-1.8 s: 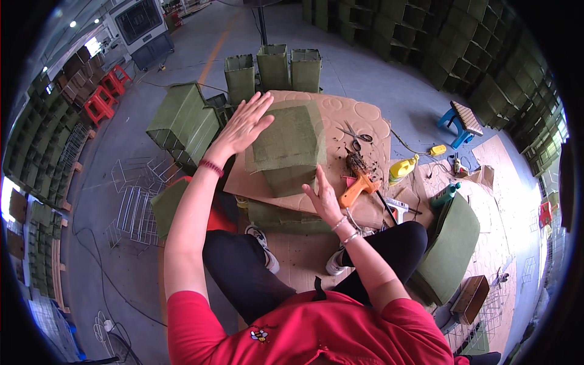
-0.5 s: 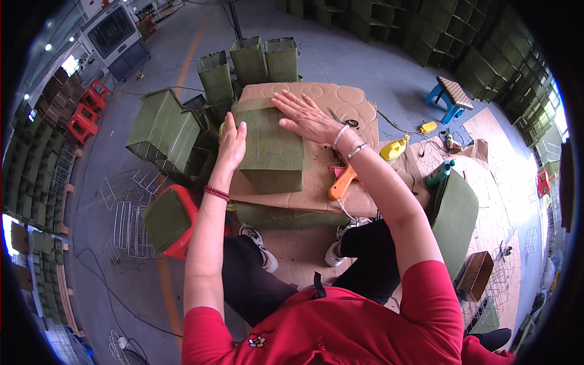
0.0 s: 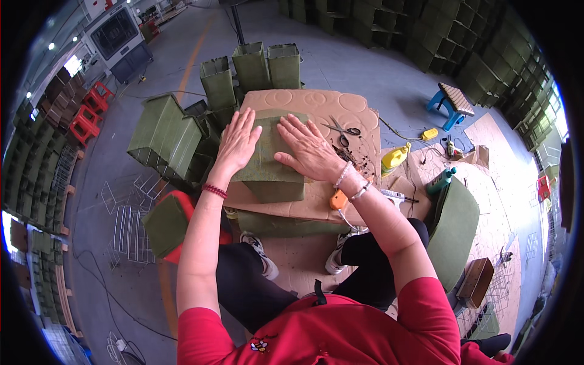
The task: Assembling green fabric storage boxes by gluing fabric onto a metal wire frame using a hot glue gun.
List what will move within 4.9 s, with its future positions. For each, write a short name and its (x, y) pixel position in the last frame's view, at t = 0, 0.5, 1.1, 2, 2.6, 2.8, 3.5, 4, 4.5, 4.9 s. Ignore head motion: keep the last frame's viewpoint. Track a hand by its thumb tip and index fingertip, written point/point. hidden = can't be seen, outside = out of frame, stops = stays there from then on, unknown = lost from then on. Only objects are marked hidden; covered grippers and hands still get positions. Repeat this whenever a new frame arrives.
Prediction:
green fabric-covered wire box: (271, 155) (271, 153) (271, 153) (271, 153) (271, 153) (271, 153) (277, 145) stops
orange hot glue gun: (346, 181) (355, 176) (370, 168) (351, 152) (343, 124) (354, 126) (392, 179) (335, 211) (318, 212) (319, 213)
left hand: (259, 126)/(250, 109) (272, 178)/(251, 134) (260, 180)/(268, 150) (262, 180)/(271, 154) (264, 176)/(270, 154) (266, 175)/(271, 153) (257, 176)/(261, 165) (248, 175)/(250, 168) (250, 176)/(251, 174) (250, 177)/(251, 174)
right hand: (279, 153)/(283, 122) (338, 186)/(357, 188) (358, 184)/(387, 174) (358, 184)/(370, 150) (348, 151)/(364, 120) (355, 149)/(384, 127) (377, 211)/(379, 183) (328, 240)/(322, 217) (318, 241)/(312, 224) (318, 241)/(313, 225)

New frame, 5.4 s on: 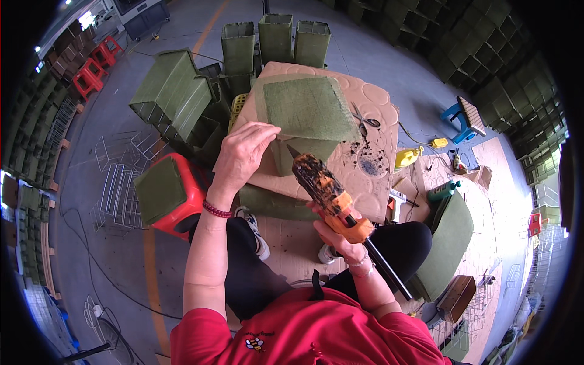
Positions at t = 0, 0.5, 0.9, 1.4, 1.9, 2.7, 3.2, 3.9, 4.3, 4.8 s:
orange hot glue gun: (330, 195) (321, 191) (317, 192) (323, 191) (324, 188) (330, 191) (338, 189) (331, 190) (348, 187) (345, 188)
right hand: (315, 226)/(315, 208) (306, 220)/(305, 207) (303, 221)/(306, 208) (308, 220)/(309, 211) (306, 219)/(308, 210) (311, 220)/(315, 211) (317, 216)/(322, 208) (311, 215)/(313, 208) (325, 211)/(329, 206) (320, 213)/(324, 207)

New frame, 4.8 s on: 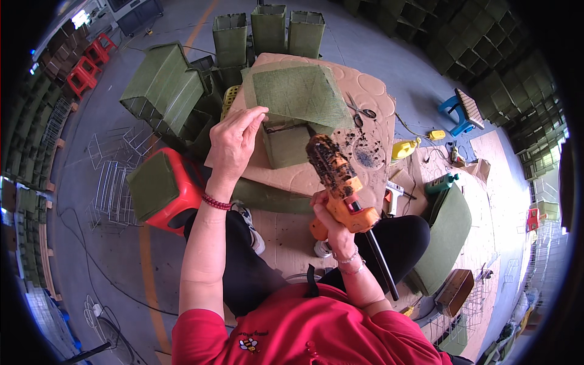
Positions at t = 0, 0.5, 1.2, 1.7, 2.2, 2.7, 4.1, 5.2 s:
green fabric-covered wire box: (293, 109) (293, 111) (288, 115) (286, 117) (288, 116) (284, 118) hidden (286, 119)
orange hot glue gun: (339, 181) (359, 177) (377, 175) (377, 178) (371, 179) (379, 176) (365, 180) (356, 183)
left hand: (263, 116)/(264, 108) (264, 108)/(264, 101) (271, 95)/(270, 87) stops
right hand: (314, 207)/(318, 201) (331, 201)/(336, 193) (350, 194)/(357, 184) (350, 192)/(356, 188) (345, 198)/(352, 185) (353, 193)/(360, 181) (339, 201)/(345, 188) (330, 204)/(336, 192)

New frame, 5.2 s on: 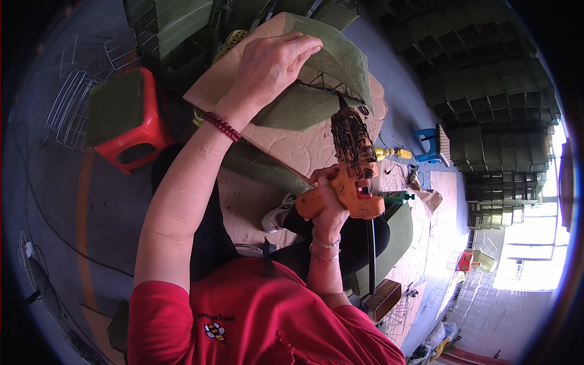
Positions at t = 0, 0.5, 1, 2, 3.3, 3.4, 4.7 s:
orange hot glue gun: (353, 167) (340, 167) (344, 166) (320, 163) (383, 155) (385, 158) (365, 141)
right hand: (319, 180)/(329, 170) (307, 183)/(316, 173) (309, 180)/(318, 170) (288, 183)/(295, 172) (374, 158)/(372, 151) (376, 162)/(374, 155) (360, 144)/(361, 133)

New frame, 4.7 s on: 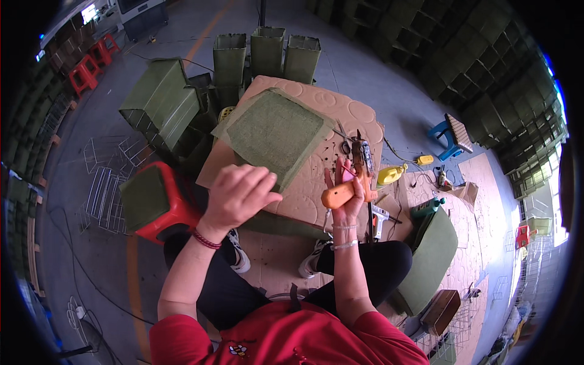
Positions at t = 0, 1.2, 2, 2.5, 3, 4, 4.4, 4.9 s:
orange hot glue gun: (360, 173) (345, 205) (344, 182) (350, 165) (346, 185) (334, 202) (341, 184) (354, 165)
left hand: (271, 185)/(269, 168) (279, 192)/(288, 181) (279, 194)/(288, 183) (279, 196)/(288, 185) (279, 192)/(287, 180) (279, 192)/(286, 182) (279, 192)/(286, 182) (277, 190)/(284, 177)
right hand: (356, 179)/(354, 167) (340, 230)/(329, 220) (342, 200)/(333, 192) (347, 176)/(338, 171) (341, 204)/(333, 196) (330, 221)/(319, 214) (336, 203)/(327, 198) (347, 179)/(341, 172)

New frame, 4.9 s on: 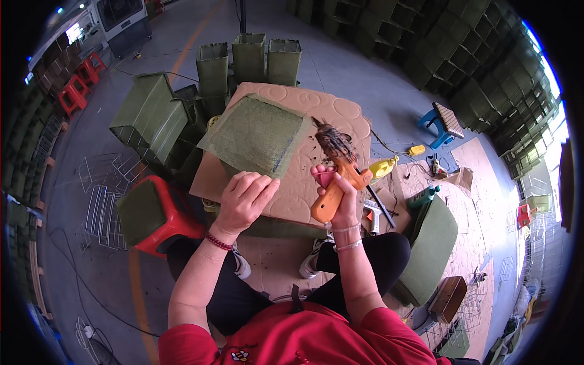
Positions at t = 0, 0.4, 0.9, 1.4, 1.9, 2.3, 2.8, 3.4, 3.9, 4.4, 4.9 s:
green fabric-covered wire box: (255, 141) (258, 143) (274, 142) (270, 143) (267, 146) stops
orange hot glue gun: (341, 162) (325, 192) (359, 188) (331, 210) (343, 200) (348, 200) (347, 201) (340, 201) (348, 200) (345, 201) (339, 201)
left hand: (268, 193)/(273, 179) (223, 158)/(228, 135) (240, 164)/(245, 151) (245, 137)/(245, 131) (254, 122)/(251, 116) unknown
right hand: (336, 176)/(330, 170) (310, 210)/(310, 192) (338, 205)/(341, 190) (310, 234)/(312, 221) (323, 224)/(325, 213) (325, 222)/(328, 212) (325, 223)/(327, 213) (319, 225)/(321, 216) (326, 221)/(329, 213) (323, 223)/(325, 214) (317, 225)/(320, 216)

